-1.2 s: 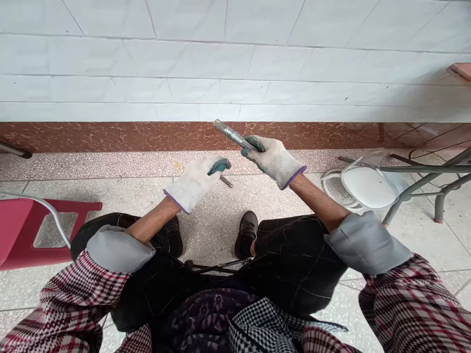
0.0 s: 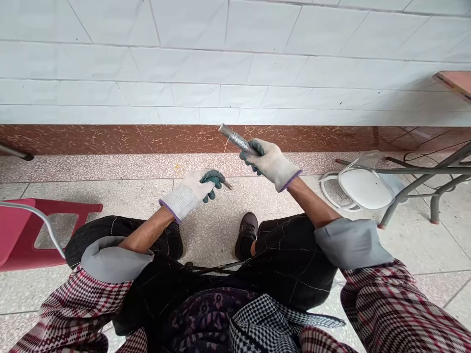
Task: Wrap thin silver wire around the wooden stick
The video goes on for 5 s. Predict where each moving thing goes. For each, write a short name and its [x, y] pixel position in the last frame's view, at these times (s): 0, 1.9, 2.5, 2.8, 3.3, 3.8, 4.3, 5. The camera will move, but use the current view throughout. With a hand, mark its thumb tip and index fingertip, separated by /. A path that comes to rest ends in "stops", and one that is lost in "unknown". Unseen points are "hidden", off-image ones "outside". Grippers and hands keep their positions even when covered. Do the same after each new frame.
thick wooden stick wound with silver wire: [244, 146] hidden [244, 161] [238, 209] [243, 161] [242, 164] [241, 166] [244, 176]
thin wooden stick with a little wire: [224, 182] hidden [227, 188] [227, 188] [227, 189] [228, 189] [222, 183] [213, 176]

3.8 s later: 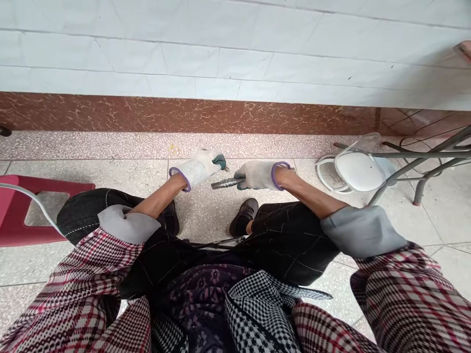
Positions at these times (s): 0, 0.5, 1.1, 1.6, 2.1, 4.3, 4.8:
thick wooden stick wound with silver wire: [239, 140] [238, 143] [241, 154] [237, 167] [242, 156] hidden [244, 138]
thin wooden stick with a little wire: [224, 168] [218, 162] [209, 154] hidden hidden [215, 157] [224, 169]
left hand: [218, 168]/[223, 168] [226, 163]/[231, 162] [230, 169]/[231, 168] [226, 162]/[226, 161] [231, 167]/[232, 167] [229, 172]/[229, 171] [226, 156]/[233, 155]

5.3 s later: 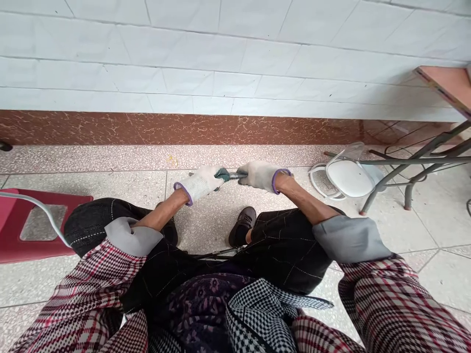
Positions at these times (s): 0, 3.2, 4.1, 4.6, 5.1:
thick wooden stick wound with silver wire: [237, 176] hidden hidden [235, 160] [228, 141]
thin wooden stick with a little wire: [194, 175] [193, 217] stops
left hand: [228, 180]/[227, 179] [222, 174]/[225, 171] [224, 181]/[226, 178] [226, 174]/[227, 173] [217, 150]/[215, 150]

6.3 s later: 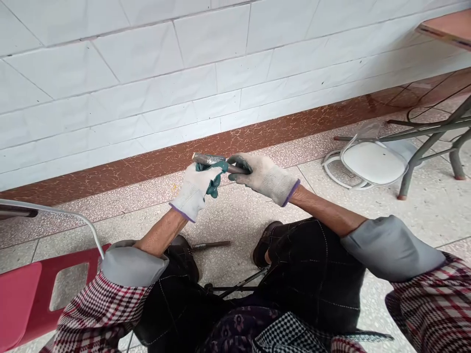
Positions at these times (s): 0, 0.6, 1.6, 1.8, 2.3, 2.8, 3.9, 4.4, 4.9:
thick wooden stick wound with silver wire: [222, 165] [229, 151] [247, 149] [249, 148] [272, 127] [279, 128] [244, 147] stops
left hand: [224, 166]/[221, 167] [228, 180]/[231, 176] [226, 183]/[236, 173] [230, 192]/[240, 181] [228, 197]/[233, 193] [207, 212]/[215, 205] [231, 197]/[236, 194] [233, 199]/[230, 191] [227, 190]/[229, 181]
right hand: [231, 178]/[228, 170] [234, 161]/[234, 161] [244, 150]/[241, 163] [248, 146]/[241, 158] [267, 123]/[260, 133] [272, 124]/[268, 132] [243, 149]/[238, 163] [242, 153]/[236, 166] [244, 152]/[234, 164]

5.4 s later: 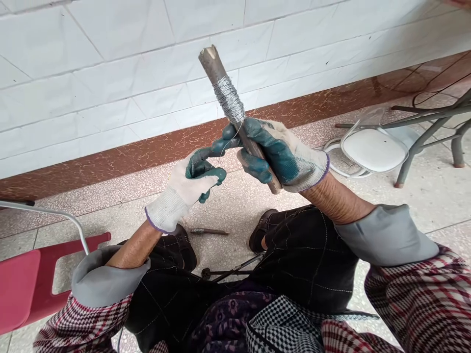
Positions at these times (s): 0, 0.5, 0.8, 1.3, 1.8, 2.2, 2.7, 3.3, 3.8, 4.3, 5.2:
thick wooden stick wound with silver wire: [239, 120] [236, 121] [235, 122] [240, 116] [242, 108] [236, 115] [220, 138] [225, 135] [221, 136] [230, 127] [215, 143]
left hand: [222, 177]/[224, 158] [227, 182]/[226, 178] [221, 175]/[214, 181] [214, 169]/[212, 167] [223, 172]/[231, 166] [214, 161]/[216, 156] [209, 149]/[206, 156] [203, 166]/[207, 157] [208, 167]/[206, 164] [205, 173]/[207, 162] unknown
right hand: [241, 123]/[228, 133] [240, 124]/[228, 140] [240, 126]/[227, 142] [240, 119]/[230, 131] [247, 115]/[232, 135] [240, 127]/[225, 142] [221, 140]/[213, 157] [228, 139]/[219, 153] [225, 146]/[224, 159] [235, 138]/[221, 149] [218, 151]/[212, 164]

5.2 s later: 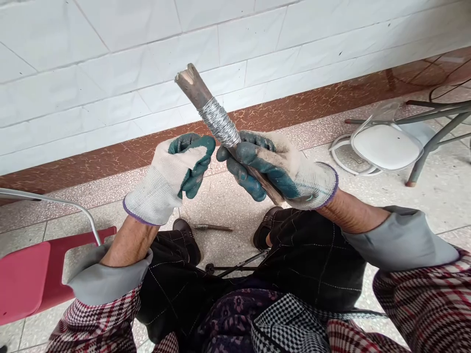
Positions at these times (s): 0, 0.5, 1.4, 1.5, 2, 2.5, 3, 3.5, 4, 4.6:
thick wooden stick wound with silver wire: [228, 135] [253, 106] [249, 103] [253, 101] [231, 136] [230, 138] [230, 137] [234, 133] [229, 139] [241, 118]
right hand: [233, 142]/[224, 158] [258, 115]/[241, 132] [253, 119]/[238, 132] [254, 119]/[239, 133] [235, 154]/[245, 161] [236, 156]/[246, 166] [237, 158]/[251, 162] [234, 152]/[247, 160] [229, 155]/[240, 164] [242, 134]/[233, 144]

